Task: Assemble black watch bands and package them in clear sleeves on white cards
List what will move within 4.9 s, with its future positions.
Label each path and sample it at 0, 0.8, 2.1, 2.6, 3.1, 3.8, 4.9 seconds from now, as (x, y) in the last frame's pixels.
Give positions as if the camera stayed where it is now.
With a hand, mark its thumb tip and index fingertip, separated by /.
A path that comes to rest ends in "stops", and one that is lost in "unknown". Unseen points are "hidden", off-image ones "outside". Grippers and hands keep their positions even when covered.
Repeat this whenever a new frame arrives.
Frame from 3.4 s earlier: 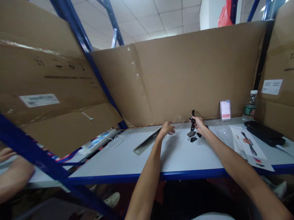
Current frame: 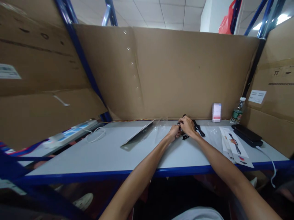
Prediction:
right hand: (181, 123)/(178, 123) (183, 122)/(180, 122) (184, 122)/(178, 122) (179, 123)/(179, 123) (182, 124)/(180, 124) (184, 127)/(183, 127) (187, 117)/(188, 121)

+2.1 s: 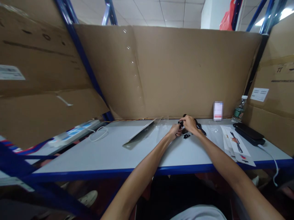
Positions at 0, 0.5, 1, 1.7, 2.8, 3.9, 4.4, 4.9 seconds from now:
black band-shaped tool: (181, 124) (181, 124) (182, 126) (182, 127) (186, 120) (176, 117) (192, 99) (186, 107)
left hand: (182, 123)/(181, 127) (182, 123)/(181, 127) (185, 123)/(182, 128) (179, 126)/(180, 130) (184, 123)/(184, 126) (166, 112)/(171, 111) (163, 112)/(172, 110) (153, 112)/(166, 105)
right hand: (185, 121)/(179, 121) (180, 121)/(180, 122) (183, 123)/(181, 123) (185, 126)/(184, 126) (188, 116)/(189, 120) (180, 122)/(183, 124) (189, 103)/(193, 110) unknown

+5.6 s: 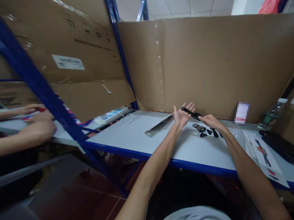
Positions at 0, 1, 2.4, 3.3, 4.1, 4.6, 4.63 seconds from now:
black band-shaped tool: (195, 115) (196, 116) (208, 100) (198, 116) (198, 112) (212, 99) (213, 99)
right hand: (197, 115)/(206, 123) (197, 116)/(205, 124) (208, 104)/(210, 115) (200, 113)/(206, 121) (200, 112)/(208, 120) (215, 101)/(216, 113) (215, 101)/(217, 113)

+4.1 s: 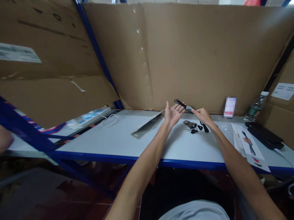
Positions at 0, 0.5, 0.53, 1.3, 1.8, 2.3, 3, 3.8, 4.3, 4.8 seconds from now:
black band-shaped tool: (188, 108) (201, 94) (202, 94) (193, 106) (204, 95) (193, 103) (190, 111) (197, 97) (196, 100) (192, 110)
right hand: (190, 108)/(199, 116) (204, 96)/(206, 109) (204, 96)/(206, 109) (195, 107)/(202, 114) (206, 95)/(207, 107) (195, 104)/(202, 113) (193, 111)/(198, 118) (200, 98)/(204, 110) (198, 102)/(200, 113) (197, 110)/(200, 118)

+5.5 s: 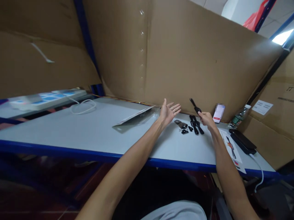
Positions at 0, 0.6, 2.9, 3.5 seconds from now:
black band-shaped tool: (197, 109) (191, 121) hidden hidden
white and yellow carded tool package: (134, 118) (134, 118) (185, 98) (173, 107)
left hand: (165, 98)/(173, 102) (170, 100)/(175, 102) (184, 97)/(184, 98) (165, 100)/(176, 101)
right hand: (199, 113)/(199, 118) (193, 125)/(194, 124) (186, 111)/(183, 113) (178, 116)/(177, 117)

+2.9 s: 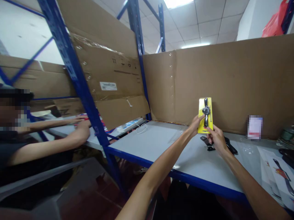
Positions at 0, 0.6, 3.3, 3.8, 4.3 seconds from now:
white and yellow carded tool package: (205, 115) (196, 124) (200, 125) stops
left hand: (204, 114)/(205, 114) (190, 118)/(199, 118) (193, 119)/(202, 118) (193, 119)/(202, 118) (192, 120)/(199, 118)
right hand: (207, 126)/(205, 129) (201, 132)/(200, 133) unknown

